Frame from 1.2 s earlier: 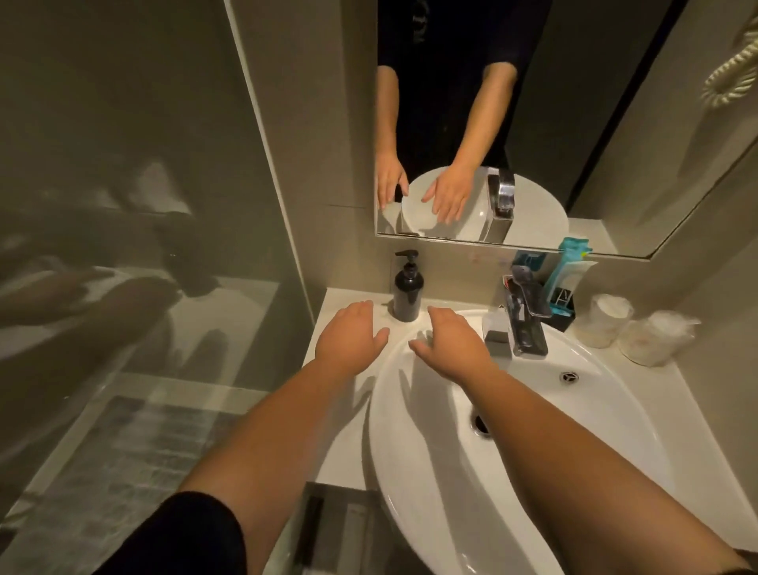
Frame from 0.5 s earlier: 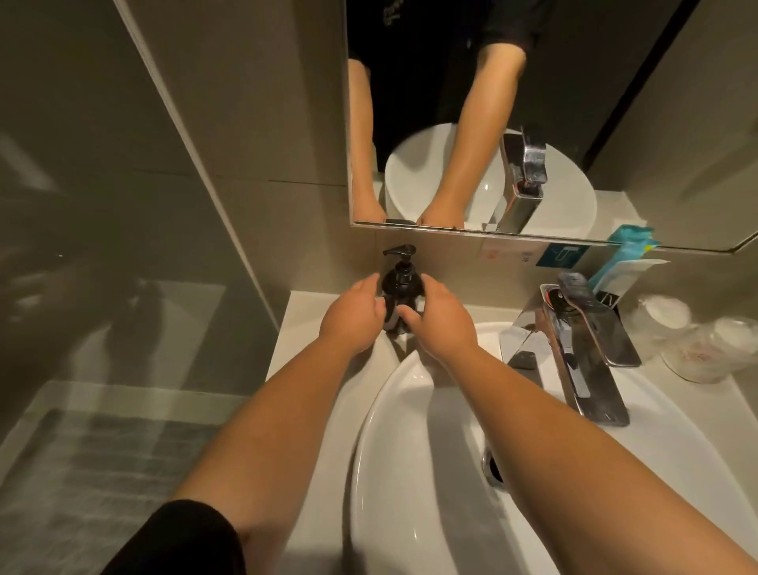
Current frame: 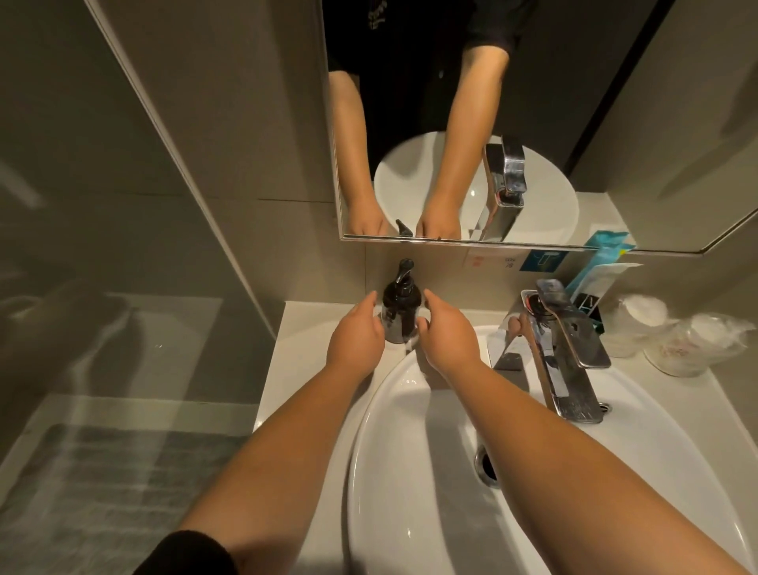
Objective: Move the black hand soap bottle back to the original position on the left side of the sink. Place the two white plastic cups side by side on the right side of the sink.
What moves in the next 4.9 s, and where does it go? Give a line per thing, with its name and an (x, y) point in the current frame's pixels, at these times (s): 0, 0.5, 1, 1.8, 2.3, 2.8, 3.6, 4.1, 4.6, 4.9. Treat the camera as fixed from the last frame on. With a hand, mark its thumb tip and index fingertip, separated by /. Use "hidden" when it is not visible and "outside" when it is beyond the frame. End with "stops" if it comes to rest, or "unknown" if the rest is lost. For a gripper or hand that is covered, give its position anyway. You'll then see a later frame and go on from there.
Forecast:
left hand: (373, 314)/(371, 287) (382, 306)/(385, 281) (390, 311)/(391, 286) (396, 314)/(389, 285) (398, 315)/(389, 285) (384, 336)/(373, 296) outside/(486, 508) outside/(651, 529) (656, 446)/(639, 390) (616, 419)/(615, 366)
right hand: (422, 315)/(421, 294) (424, 322)/(422, 302) (426, 320)/(424, 305) (417, 312)/(422, 299) (417, 313)/(422, 300) (424, 331)/(442, 287) outside/(581, 551) outside/(756, 532) (756, 473)/outside (700, 394)/(723, 347)

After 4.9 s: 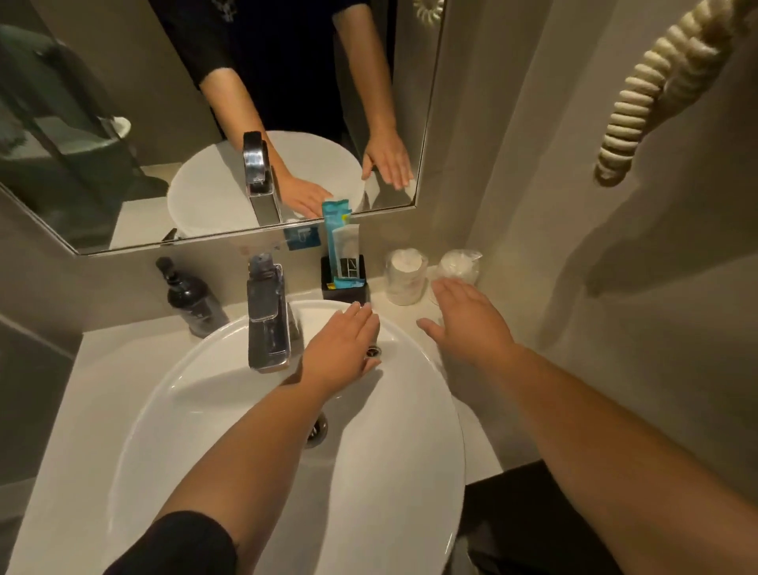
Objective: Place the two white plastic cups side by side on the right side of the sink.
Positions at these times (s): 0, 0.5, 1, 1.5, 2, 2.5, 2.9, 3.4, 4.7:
white plastic-wrapped cup: (405, 276) (401, 278) (386, 278) (391, 273) stops
white plastic-wrapped cup: (457, 273) (457, 273) (457, 273) (450, 278) (441, 273) (440, 271) (442, 253) stops
right hand: (421, 317)/(437, 276) (403, 276)/(402, 253) (384, 282)/(387, 250) (453, 269)/(462, 250) (458, 269)/(443, 265) (462, 267)/(439, 261) (417, 280)/(403, 266) (363, 288)/(361, 288) (380, 286)/(376, 277)

